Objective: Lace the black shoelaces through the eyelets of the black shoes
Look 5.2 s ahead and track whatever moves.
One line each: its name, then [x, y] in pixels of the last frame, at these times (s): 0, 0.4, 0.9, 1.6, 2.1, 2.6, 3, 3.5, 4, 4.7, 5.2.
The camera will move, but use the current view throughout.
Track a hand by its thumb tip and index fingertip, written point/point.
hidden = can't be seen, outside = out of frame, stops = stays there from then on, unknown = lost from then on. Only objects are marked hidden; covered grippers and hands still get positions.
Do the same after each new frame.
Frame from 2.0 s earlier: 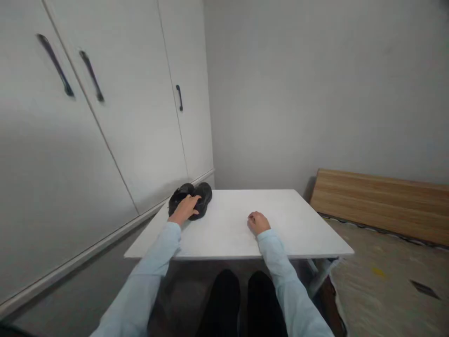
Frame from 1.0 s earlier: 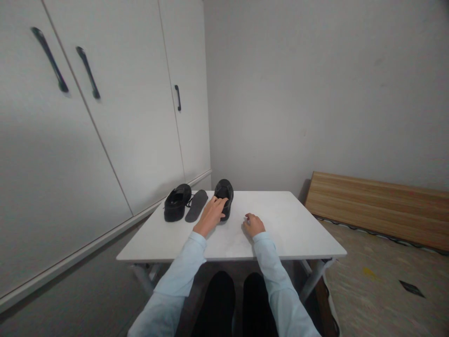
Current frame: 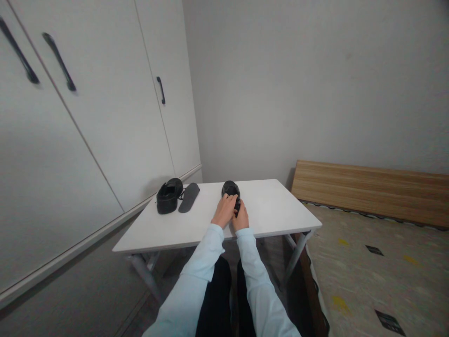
gray insole: [189, 198] [189, 198] [189, 198] [189, 198] [189, 198] [189, 200] [188, 199] [209, 199] [214, 200] stops
left hand: [233, 209]/[238, 197] [233, 209]/[238, 193] [228, 210]/[228, 194] [191, 207]/[181, 199] [191, 213]/[188, 212] [191, 213]/[190, 214] [190, 209]/[191, 205] [209, 204]/[209, 201] [214, 217]/[218, 213] [200, 205]/[195, 197] [207, 208]/[204, 209]
right hand: [235, 214]/[240, 199] [232, 213]/[238, 198] [228, 219]/[232, 201] [227, 222]/[232, 202] [226, 222]/[232, 202] [228, 220]/[232, 201] [229, 216]/[232, 200] [230, 216]/[231, 200] [231, 215]/[231, 201] [232, 209]/[231, 199] [231, 208]/[229, 199]

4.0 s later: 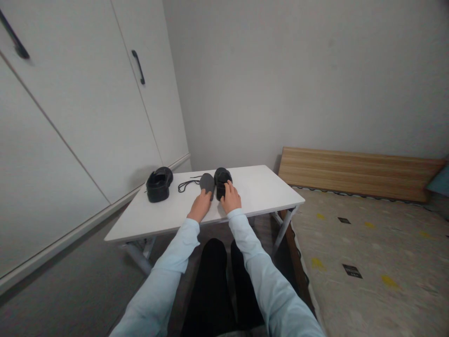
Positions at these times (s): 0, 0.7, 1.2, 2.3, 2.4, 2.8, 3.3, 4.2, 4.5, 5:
black shoe: [223, 183] [223, 183] [222, 182] [226, 187] [226, 187] [226, 190] [228, 189] [223, 194] [229, 194] [227, 198]
gray insole: [207, 185] [206, 188] [206, 188] [208, 188] [209, 187] [208, 165] [222, 184] [208, 196] [222, 195] [217, 203]
left hand: [208, 201]/[211, 197] [193, 191]/[187, 184] [200, 193]/[197, 194] [207, 184]/[204, 185] [208, 182]/[205, 183] [205, 167]/[204, 163] [217, 183]/[211, 164] [214, 174]/[216, 169] [219, 171]/[219, 169] [223, 179]/[228, 177]
right hand: [225, 197]/[224, 184] [226, 192]/[223, 183] [224, 191]/[222, 183] [225, 187]/[227, 187] [227, 183]/[228, 183] [226, 184]/[224, 173] [221, 183]/[219, 178] [221, 176]/[222, 180] [222, 176]/[222, 180] [224, 178]/[222, 181]

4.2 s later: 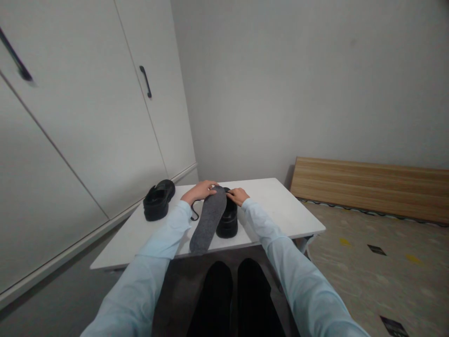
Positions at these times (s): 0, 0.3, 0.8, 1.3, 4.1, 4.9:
gray insole: [209, 220] [223, 222] [218, 230] [220, 228] hidden hidden
left hand: [217, 193]/[219, 187] [221, 193]/[222, 189] [226, 200]/[232, 197] [228, 204]/[230, 208] [234, 208]/[231, 210] [229, 215]/[230, 222]

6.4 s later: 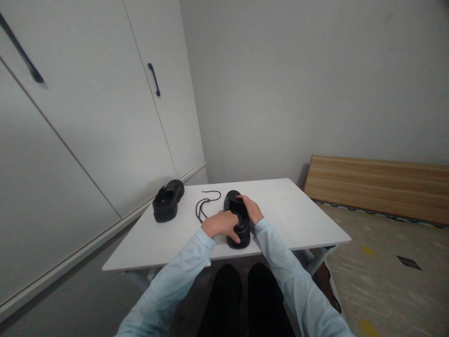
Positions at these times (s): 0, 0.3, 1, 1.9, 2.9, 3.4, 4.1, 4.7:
black shoelace: [204, 202] [204, 202] [204, 202] [210, 216] [204, 210] [205, 210] [199, 208] [200, 210]
left hand: [239, 242]/[234, 232] [238, 242]/[238, 234] [217, 183]/[219, 183] [211, 208]/[208, 210] [214, 203]/[214, 204] [215, 199]/[219, 195] [221, 201]/[225, 200] [225, 200]/[226, 199]
right hand: [244, 196]/[235, 198] [244, 197]/[236, 198] [244, 197]/[236, 198] [244, 197]/[236, 198] [242, 209]/[233, 196] [241, 210]/[230, 203] [235, 208]/[231, 203] [235, 200]/[232, 194]

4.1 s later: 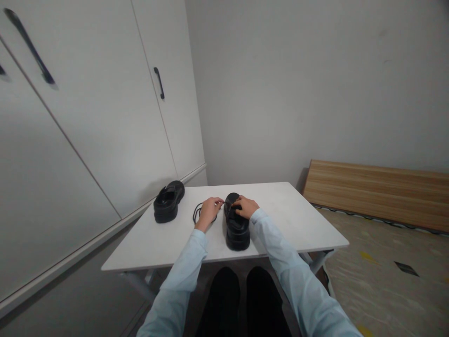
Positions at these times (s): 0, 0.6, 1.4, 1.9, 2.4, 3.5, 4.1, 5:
left hand: [222, 203]/[225, 202] [225, 202]/[226, 202] [229, 199]/[232, 198] [230, 199]/[231, 199] [235, 197]/[236, 197] [241, 202]/[243, 203] [242, 201]/[243, 199] [238, 196]/[241, 194]
right hand: [235, 211]/[231, 206] [236, 202]/[232, 197] [234, 199]/[231, 199] [234, 198]/[231, 199] [239, 196]/[238, 195] [251, 199]/[248, 201] unknown

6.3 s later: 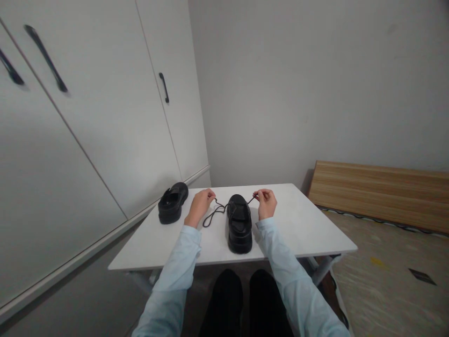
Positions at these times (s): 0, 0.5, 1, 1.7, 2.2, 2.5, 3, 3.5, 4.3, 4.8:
black shoelace: [217, 209] [230, 198] [236, 199] [237, 204] [237, 204] [237, 203] [238, 201] [237, 201] [236, 189] [241, 172]
left hand: [214, 197]/[216, 198] [236, 190]/[231, 182] [240, 197]/[240, 196] [237, 201]/[236, 200] [237, 202]/[236, 201] [240, 204]/[238, 202] [243, 200]/[240, 198] [244, 195]/[241, 195] [244, 173]/[241, 173] [244, 144]/[242, 143]
right hand: [259, 191]/[261, 192] [243, 187]/[244, 189] [245, 192]/[244, 192] [250, 211]/[241, 210] [243, 210]/[245, 212] [246, 198]/[247, 203] [246, 193]/[244, 201] [243, 195]/[242, 200] [235, 211]/[242, 200] [235, 211]/[243, 201]

